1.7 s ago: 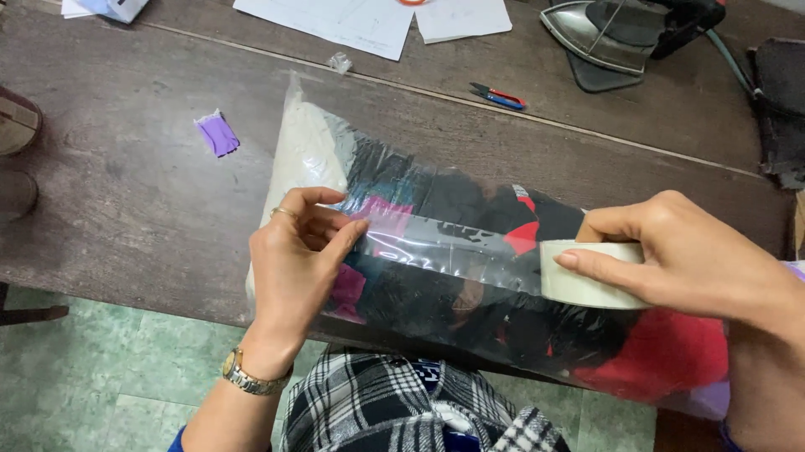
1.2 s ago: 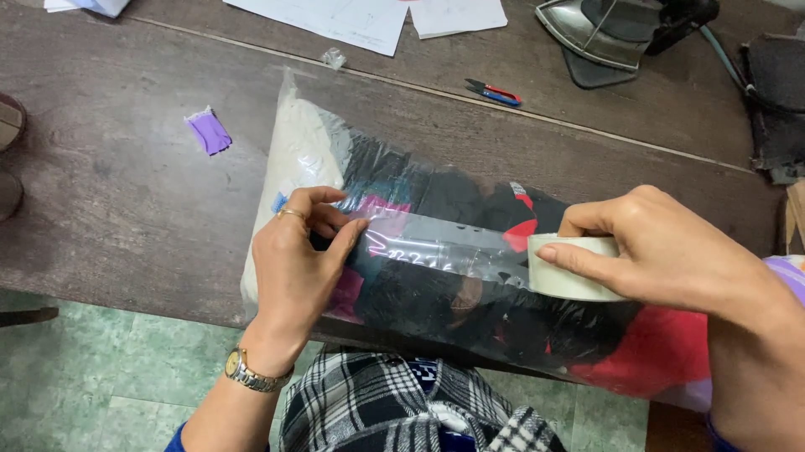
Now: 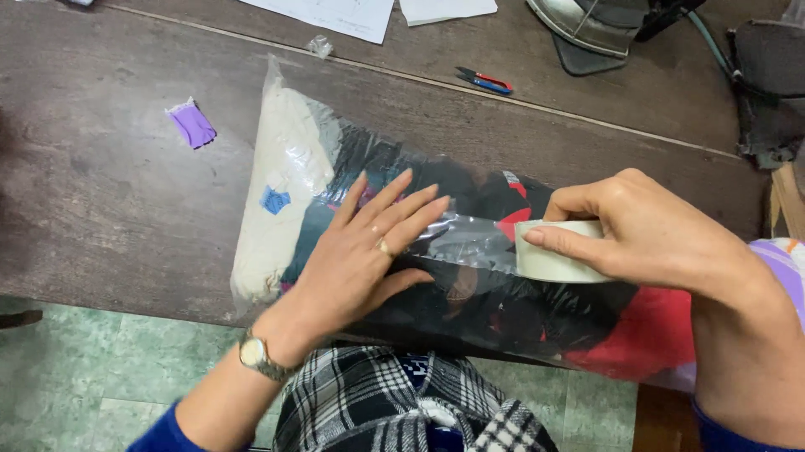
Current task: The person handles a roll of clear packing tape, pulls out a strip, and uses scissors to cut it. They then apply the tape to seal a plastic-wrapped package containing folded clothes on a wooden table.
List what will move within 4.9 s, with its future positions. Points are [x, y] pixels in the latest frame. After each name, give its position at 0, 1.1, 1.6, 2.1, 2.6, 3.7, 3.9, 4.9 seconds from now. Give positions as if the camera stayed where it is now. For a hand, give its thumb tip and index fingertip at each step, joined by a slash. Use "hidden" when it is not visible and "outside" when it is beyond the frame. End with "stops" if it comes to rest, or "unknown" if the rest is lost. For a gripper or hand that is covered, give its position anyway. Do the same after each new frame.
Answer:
roll of clear packing tape: [562, 252] [574, 250] [574, 250] [570, 255] [557, 261] [517, 253] [518, 258] [526, 270]
left hand: [427, 271]/[443, 202] [434, 207]/[449, 141] [476, 206]/[484, 143] [465, 231]/[484, 151] [466, 232]/[483, 154] [462, 240]/[481, 159] [462, 238]/[482, 159] [460, 249]/[480, 166]
right hand: [530, 237]/[562, 259] [556, 258]/[592, 264] [559, 252]/[591, 263] [558, 264]/[598, 267] [530, 266]/[540, 247] [515, 261]/[469, 262] [514, 265]/[469, 262] [522, 262]/[480, 262]

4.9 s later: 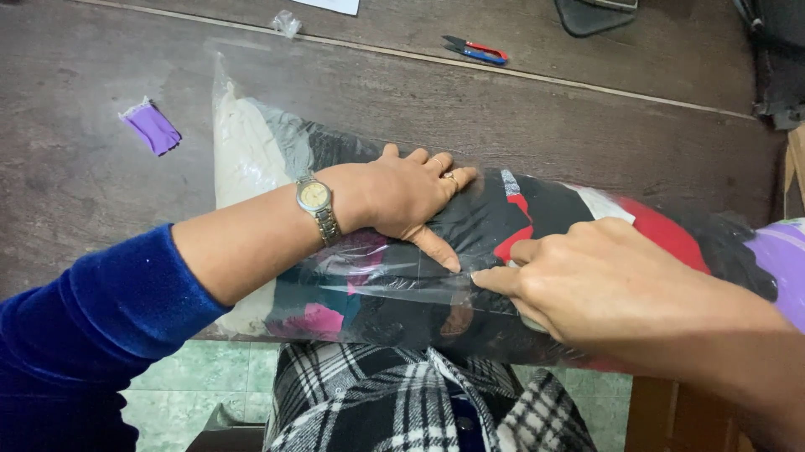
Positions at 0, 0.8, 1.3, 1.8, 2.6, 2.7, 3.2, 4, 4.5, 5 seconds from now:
roll of clear packing tape: [531, 301] [528, 296] [537, 294] [547, 293] [589, 282] [607, 278] [613, 295] [613, 295] [614, 313] [621, 300]
red and blue thread snips: [477, 50] [477, 50] [477, 50] [477, 50] [477, 50] [477, 50] [477, 50] [557, 198] [675, 415] [576, 412]
plastic-wrapped package of clothes: [488, 261] [488, 260] [489, 261] [501, 282] stops
left hand: [457, 275]/[476, 170] [461, 267]/[477, 172] [468, 262]/[479, 173] [469, 329]/[472, 232] [519, 333]/[517, 232] [519, 331]/[517, 233] [563, 346]/[556, 241] [591, 344]/[595, 220] [635, 332]/[623, 303] [675, 294]/[629, 280]
right hand: [527, 293]/[480, 288] [532, 291]/[477, 284] [532, 297]/[490, 286] [516, 283]/[498, 262] [568, 298]/[636, 287] [574, 287]/[632, 294] [615, 110]/[604, 133] [612, 57]/[616, 29] [697, 440]/[639, 392] [569, 397]/[565, 357]

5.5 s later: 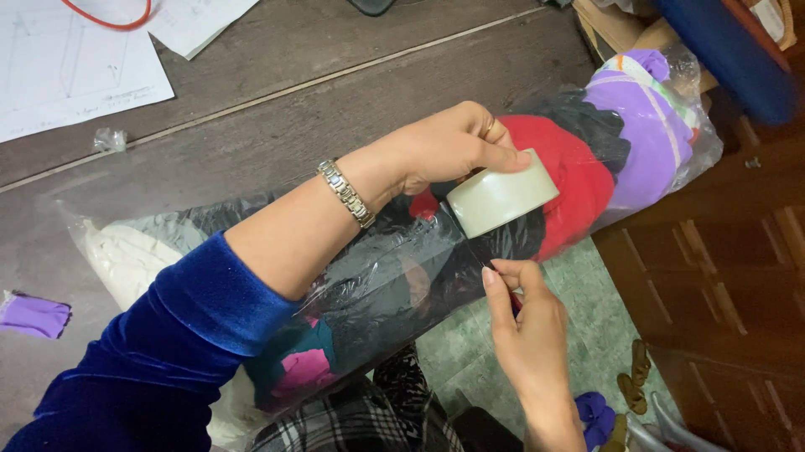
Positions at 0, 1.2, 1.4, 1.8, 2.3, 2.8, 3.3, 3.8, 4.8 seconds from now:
roll of clear packing tape: [502, 195] [503, 189] [504, 189] [510, 184] [513, 177] [513, 167] [509, 135] [485, 105] [288, 43]
red and blue thread snips: [507, 291] [504, 273] [493, 266] [490, 256] [486, 250] [497, 264] hidden hidden hidden
left hand: [533, 160]/[503, 181] [536, 145]/[476, 155] [536, 148]/[472, 152] [523, 145]/[507, 162] [522, 137]/[511, 157] [528, 129]/[494, 152] [516, 100]/[501, 125] [487, 67]/[469, 96] [269, 1]/[261, 34]
right hand: [492, 275]/[490, 270] [489, 261]/[489, 258] [477, 249]/[476, 249] [475, 235]/[475, 244] [470, 228]/[475, 232] [476, 240]/[477, 243] [533, 248]/[518, 251] [468, 251]/[442, 216] [375, 263]/[336, 244]

